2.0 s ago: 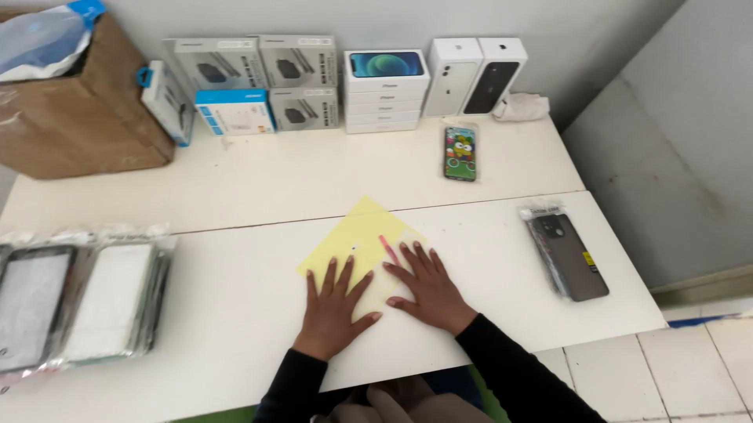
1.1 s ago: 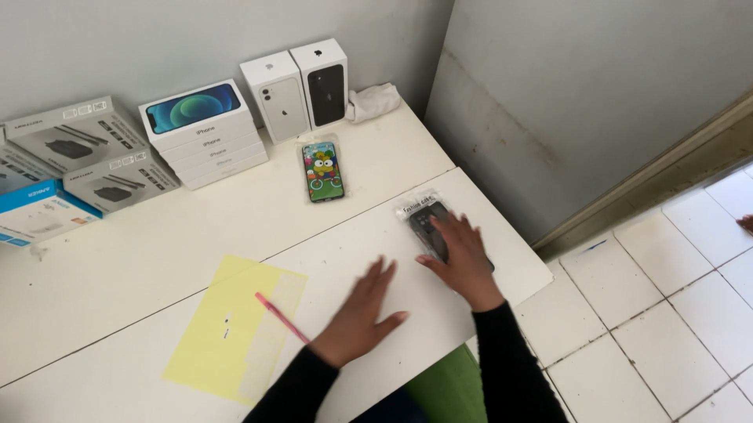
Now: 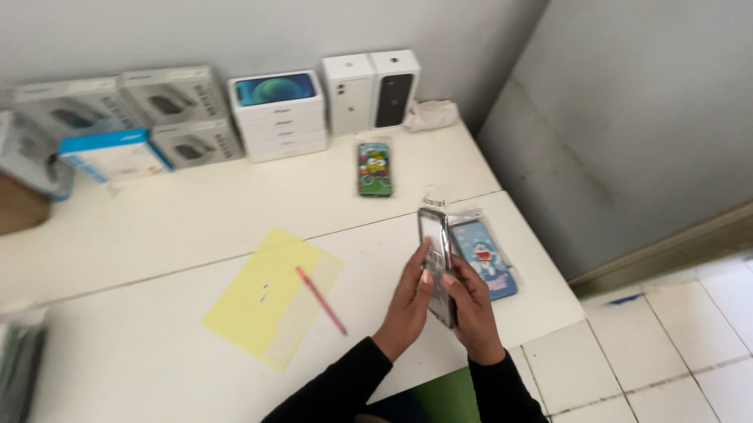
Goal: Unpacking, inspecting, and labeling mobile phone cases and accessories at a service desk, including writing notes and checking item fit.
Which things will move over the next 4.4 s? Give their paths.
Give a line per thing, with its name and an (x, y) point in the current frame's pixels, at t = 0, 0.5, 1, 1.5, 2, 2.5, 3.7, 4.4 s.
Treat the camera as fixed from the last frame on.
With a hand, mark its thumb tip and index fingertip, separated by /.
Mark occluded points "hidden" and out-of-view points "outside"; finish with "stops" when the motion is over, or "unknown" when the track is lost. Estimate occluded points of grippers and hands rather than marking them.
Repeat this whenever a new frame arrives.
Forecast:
black translucent phone case: (437, 264) (248, 339) (198, 379) (195, 407) outside outside outside outside
clear plastic Fashion case sleeve: (437, 260) (248, 330) (207, 366) (196, 408) outside outside (181, 406) (155, 362)
white insert sheet: (434, 261) (253, 334) (210, 370) (209, 393) (189, 416) (186, 420) (186, 410) outside
left hand: (429, 276)/(427, 243) (243, 346)/(242, 333) (192, 380)/(207, 351) (182, 401)/(202, 372) outside/(206, 384) outside/(199, 375) outside/(200, 368) (113, 376)/(124, 347)
right hand: (445, 275)/(437, 254) (313, 337)/(305, 330) (274, 388)/(281, 384) outside outside outside outside outside

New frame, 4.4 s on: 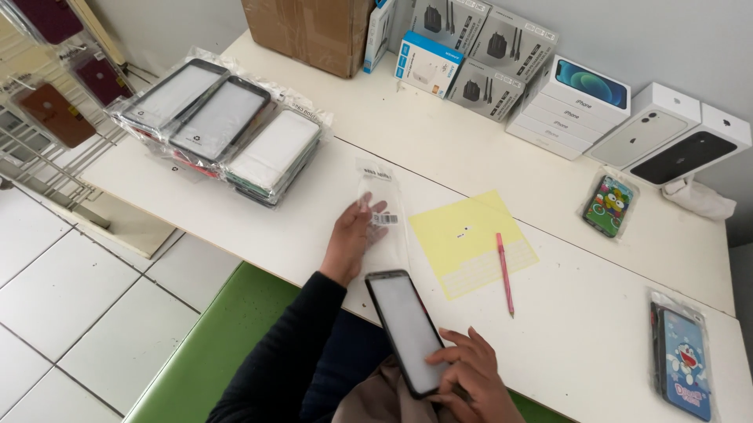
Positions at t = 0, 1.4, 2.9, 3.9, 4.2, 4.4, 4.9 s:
black translucent phone case: (407, 331) (406, 269) (450, 160) (436, 172) stops
clear plastic Fashion case sleeve: (384, 220) (378, 214) (382, 227) (399, 235) (432, 275) (444, 296) (432, 334)
white insert sheet: (407, 331) (491, 223) (415, 160) hidden hidden hidden hidden
left hand: (366, 207)/(369, 195) (383, 231)/(417, 234) (409, 283)/(401, 242) (381, 272)/(380, 233) (392, 300)/(413, 271) (399, 330)/(422, 283) (432, 336)/(439, 296)
right hand: (444, 384)/(451, 396) (501, 269)/(516, 248) (469, 168)/(468, 153) (404, 267)/(412, 242) (466, 279)/(478, 259) (477, 301)/(490, 269) (496, 304)/(489, 254)

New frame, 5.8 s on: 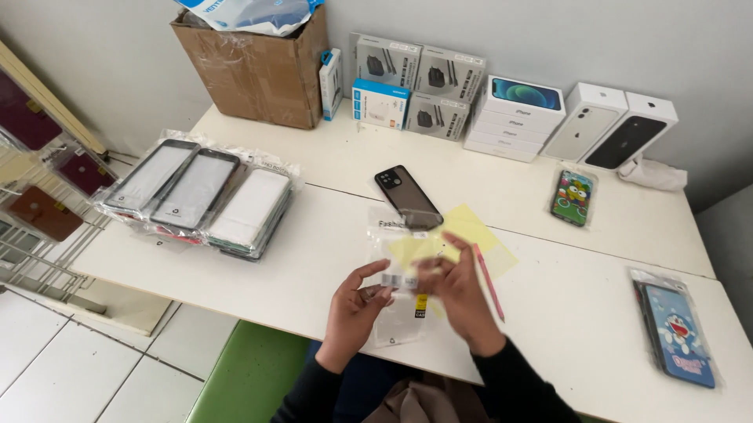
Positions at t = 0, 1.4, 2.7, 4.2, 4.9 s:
clear plastic Fashion case sleeve: (398, 277) (371, 284) stops
pink pen: (489, 283) (495, 247) (484, 256) stops
left hand: (390, 291)/(386, 262) (438, 342)/(437, 306) (442, 341)/(438, 304) (397, 277)/(380, 245) (417, 287)/(380, 246)
right hand: (421, 274)/(441, 237) (498, 277)/(490, 260) (445, 261)/(467, 272) stops

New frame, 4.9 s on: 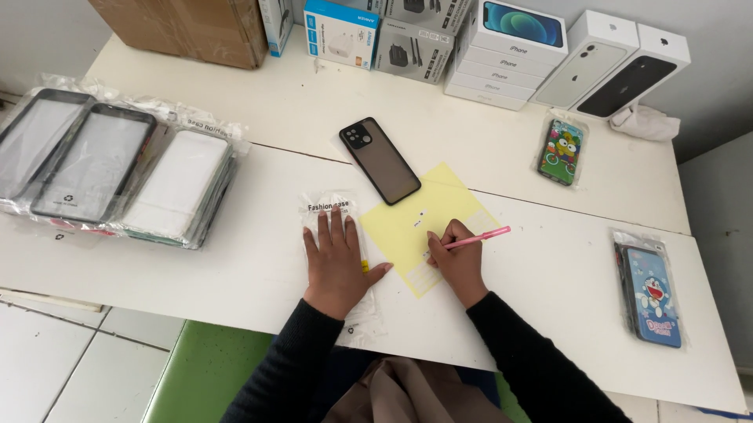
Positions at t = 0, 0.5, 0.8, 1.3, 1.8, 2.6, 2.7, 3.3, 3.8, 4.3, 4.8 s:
black translucent phone case: (380, 161) (380, 161) (380, 161) (380, 161) (380, 161) (380, 161) (380, 161) (380, 161) (381, 162) (376, 165) (397, 221)
pink pen: (472, 239) (471, 238) (476, 239) (471, 238) (501, 224) (457, 247) stops
small white label sticker: hidden hidden hidden hidden (428, 254) (428, 254) (428, 254) (431, 252) (416, 190) (395, 185) (429, 212)
left hand: (391, 268)/(348, 222) (391, 268)/(348, 221) (392, 268)/(348, 222) (392, 267)/(348, 221) (392, 268)/(347, 222) (378, 290)/(334, 244) (373, 291)/(329, 246) (340, 275)/(309, 239) (393, 218)/(371, 180) (384, 208)/(351, 176) (392, 301)/(396, 247)
right hand: (427, 234)/(442, 249) (432, 236)/(444, 250) (432, 233)/(445, 247) (435, 235)/(446, 249) (459, 218)/(472, 220) (433, 267)/(434, 253) (433, 268)/(433, 256) (434, 257)/(436, 253) (419, 194)/(425, 192) (400, 190)/(403, 190) (438, 221)/(445, 226)

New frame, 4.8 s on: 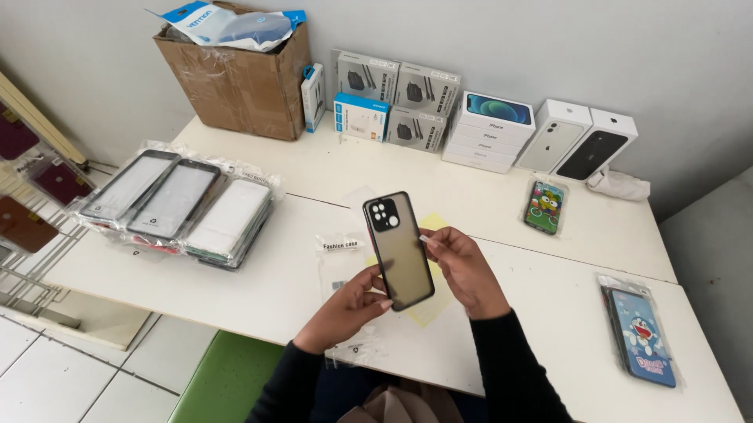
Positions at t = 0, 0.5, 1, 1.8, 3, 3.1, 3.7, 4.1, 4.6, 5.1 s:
black translucent phone case: (399, 250) (390, 325) (386, 335) (387, 335) (319, 290) (319, 289) (324, 291) (334, 298) (382, 298) (458, 296)
white insert sheet: (359, 204) (359, 204) (359, 204) (359, 204) (372, 214) (370, 210) (306, 325) (318, 308) hidden hidden
small white label sticker: (424, 239) (405, 303) (401, 311) (404, 308) hidden hidden hidden hidden (387, 265) (470, 268)
left hand: (390, 301)/(395, 262) (391, 338)/(396, 304) (391, 355)/(395, 321) (395, 353)/(397, 317) (280, 263)/(324, 254) (282, 264)/(328, 256) (259, 278)/(336, 263) (277, 284)/(344, 266) (359, 300)/(340, 261) (332, 314)/(343, 285)
right hand: (428, 242)/(434, 246) (409, 303)/(420, 311) (401, 312)/(405, 313) (400, 308)/(425, 283) (392, 239)/(387, 229) (395, 236)/(384, 224) (330, 371)/(330, 369) (321, 405)/(311, 344) (393, 334)/(404, 300) (464, 333)/(478, 307)

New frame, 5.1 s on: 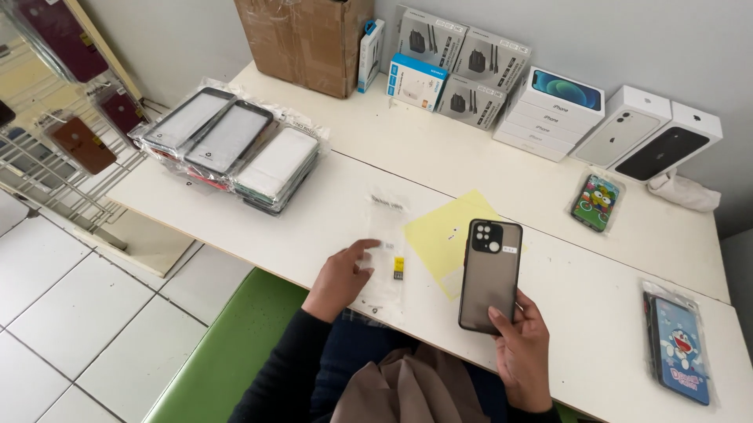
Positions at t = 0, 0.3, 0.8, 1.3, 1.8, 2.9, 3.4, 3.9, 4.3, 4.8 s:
black translucent phone case: (491, 276) (455, 310) (436, 328) (442, 325) (452, 322) (440, 250) (424, 237) (435, 253) (432, 254) (421, 252)
clear plastic Fashion case sleeve: (385, 258) (392, 219) (399, 218) (394, 219) (410, 227) (444, 247) (430, 238) (439, 247) (434, 246) (422, 249)
small white label sticker: (509, 249) (465, 280) (440, 302) (447, 295) (455, 288) (448, 214) (432, 202) (449, 218) (446, 219) (432, 223)
left hand: (366, 271)/(379, 244) (395, 253)/(396, 235) (404, 256)/(398, 233) (411, 261)/(407, 236) (421, 279)/(421, 249) (447, 304)/(453, 275) (435, 296)/(438, 263) (429, 321)/(444, 269) (425, 321)/(440, 263) (417, 304)/(419, 271)
right hand: (494, 311)/(512, 288) (467, 347)/(477, 318) (459, 358)/(463, 324) (463, 360)/(470, 324) (475, 354)/(483, 319) (456, 318)/(492, 289) (476, 340)/(488, 306) (456, 314)/(452, 303) (448, 316)/(450, 301) (444, 303)/(440, 291)

